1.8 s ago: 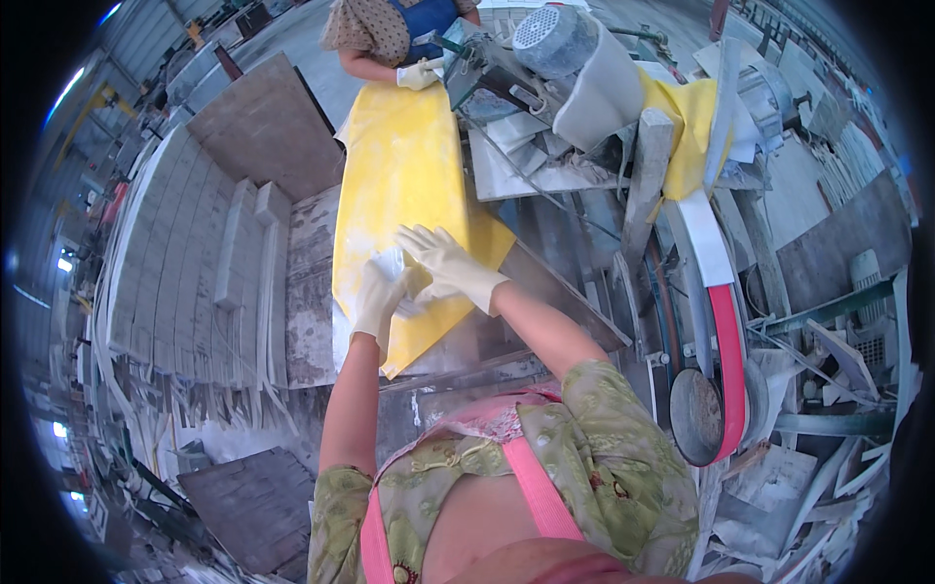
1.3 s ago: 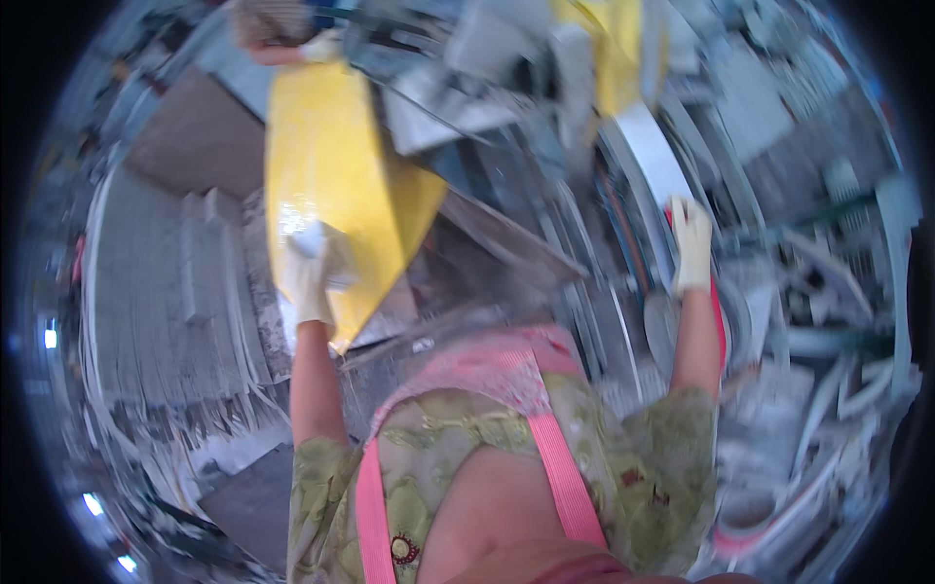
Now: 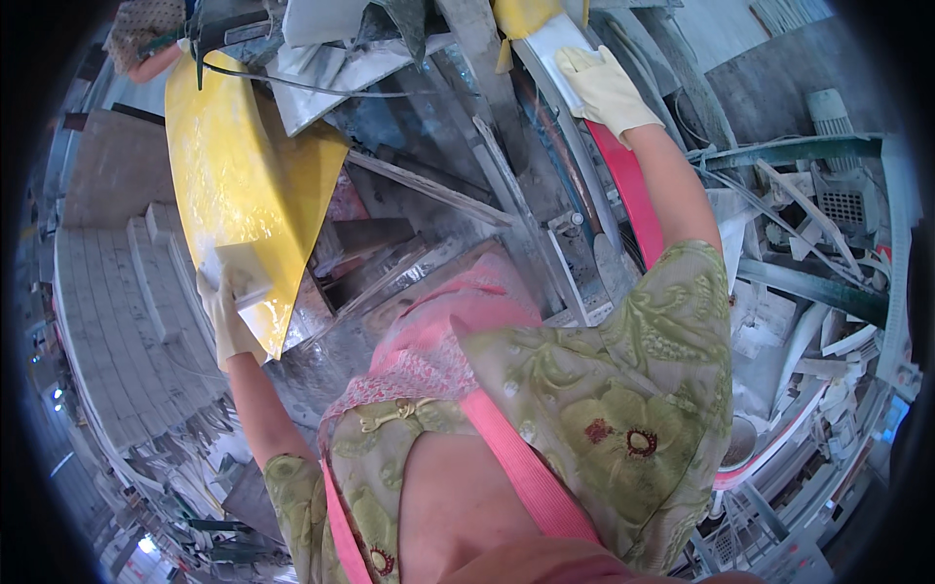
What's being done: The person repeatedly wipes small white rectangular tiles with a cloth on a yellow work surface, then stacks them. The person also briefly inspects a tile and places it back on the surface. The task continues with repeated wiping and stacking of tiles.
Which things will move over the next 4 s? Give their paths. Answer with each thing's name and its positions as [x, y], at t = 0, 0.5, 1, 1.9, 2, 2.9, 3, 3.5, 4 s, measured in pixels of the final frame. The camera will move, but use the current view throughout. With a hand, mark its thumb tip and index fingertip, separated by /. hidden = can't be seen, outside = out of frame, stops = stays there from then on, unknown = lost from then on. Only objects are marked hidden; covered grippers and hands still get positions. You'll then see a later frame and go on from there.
stack of small white tiles: hidden [235, 273] [245, 259] [237, 259] [237, 258] [237, 273] [241, 264] [229, 266] [228, 418]
small white rectangular tile: [574, 77] [574, 56] [294, 189] hidden hidden hidden hidden hidden hidden
right hand: [583, 96]/[562, 58] [592, 80]/[587, 66] [308, 175]/[309, 165] [213, 221]/[215, 231] [209, 222]/[213, 239] [220, 251]/[219, 249] [220, 254]/[218, 250] [207, 242]/[209, 238] [204, 294]/[209, 281]

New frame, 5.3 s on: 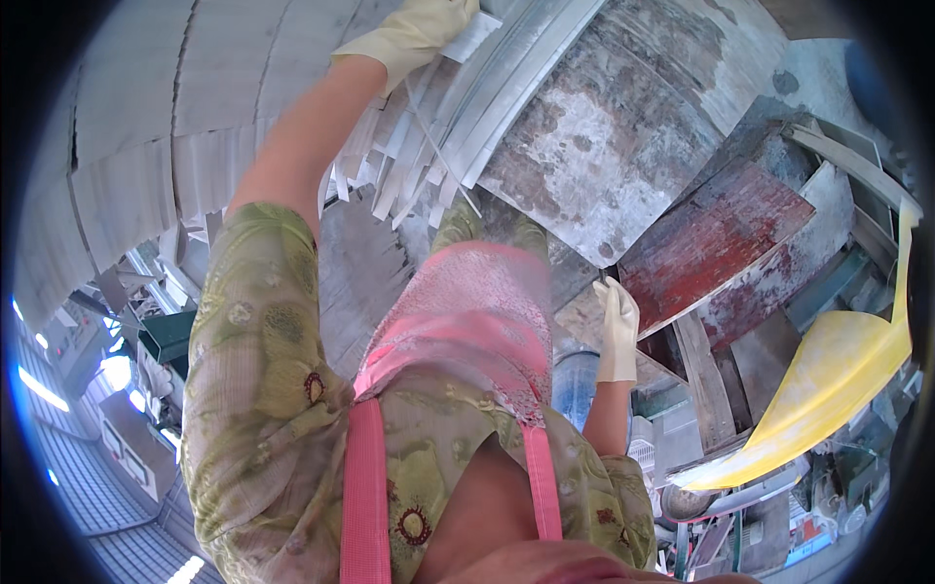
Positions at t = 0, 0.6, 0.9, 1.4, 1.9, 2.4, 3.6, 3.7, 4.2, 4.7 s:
stack of small white tiles: [467, 32] [474, 11] [466, 9] [456, 12] [446, 19] stops
left hand: [453, 21]/outside [448, 5]/outside [448, 62]/[455, 21] [391, 145]/[392, 133] [391, 157]/[395, 152] [389, 79]/[407, 64] [412, 195]/[410, 176] [433, 188]/[435, 171] [467, 64]/[450, 66] [462, 41]/[446, 42]
right hand: [611, 286]/[604, 278] [578, 253]/[574, 251] [561, 102]/[556, 96] [481, 27]/[503, 0] [469, 44]/[496, 29] [468, 21]/[520, 3] [593, 355]/[580, 360] [567, 363]/[556, 366] [516, 407]/[505, 404] [523, 389]/[516, 386]

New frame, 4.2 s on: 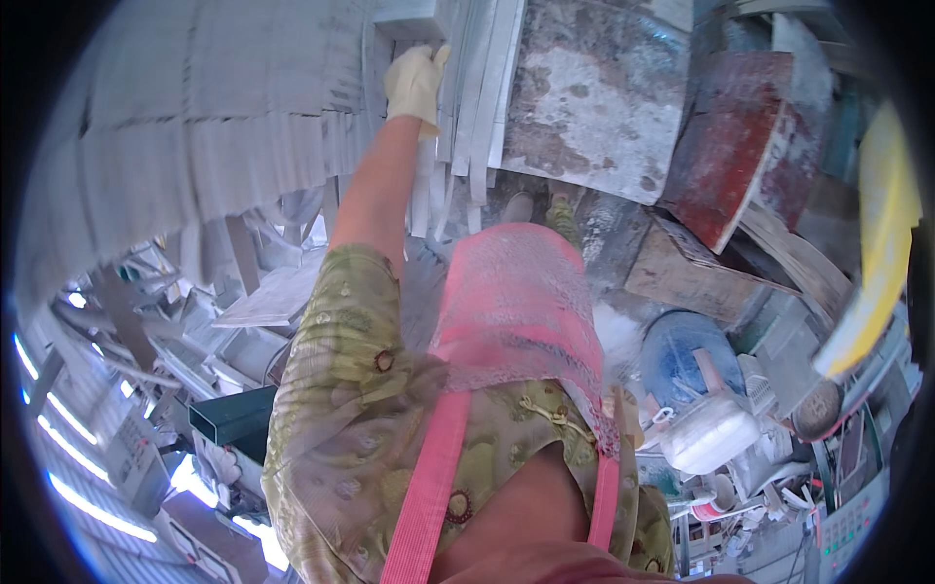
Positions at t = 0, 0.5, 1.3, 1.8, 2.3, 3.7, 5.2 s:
left hand: [444, 50]/[429, 61] [430, 36]/[416, 45] [412, 38]/[407, 9] [414, 42]/[415, 11] [412, 43]/[412, 12] [399, 68]/[400, 49] [409, 87]/[403, 79]
right hand: [626, 384]/[614, 386] [626, 360]/[618, 361] [435, 58]/[453, 37] [415, 45]/[430, 33] [427, 46]/[426, 34] [428, 13]/[444, 31] [443, 29]/[461, 42]

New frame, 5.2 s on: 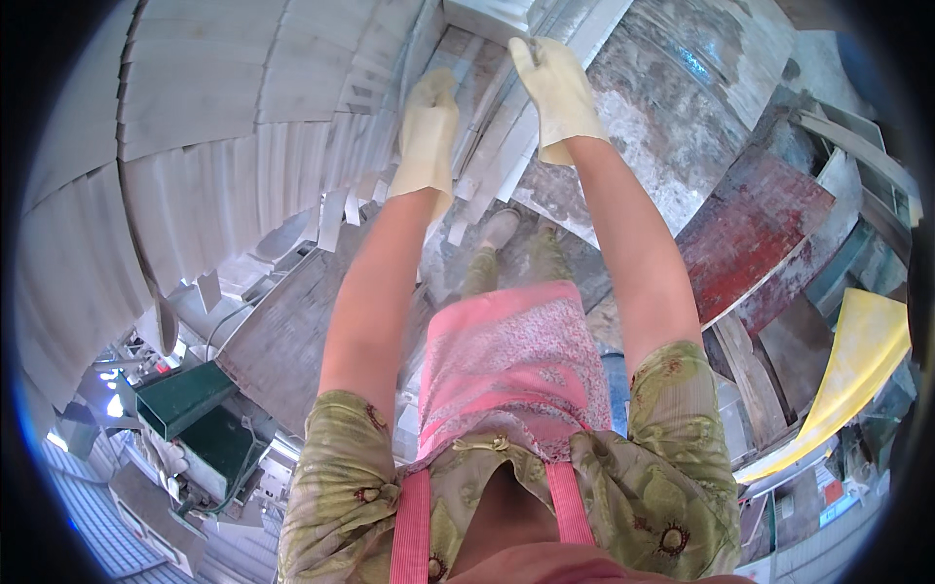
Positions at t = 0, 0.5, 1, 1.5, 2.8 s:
stack of small white tiles: [489, 13] [490, 22] [525, 12] [496, 9] [499, 15]
left hand: [447, 89]/[441, 73] [451, 24]/[453, 2] [491, 10]/[492, 4] [464, 53]/[456, 15] outside/[459, 13]
right hand: [516, 38]/[527, 56] [516, 24]/[531, 38] [506, 38]/[531, 60] [527, 60]/[528, 36] [502, 37]/[515, 56]

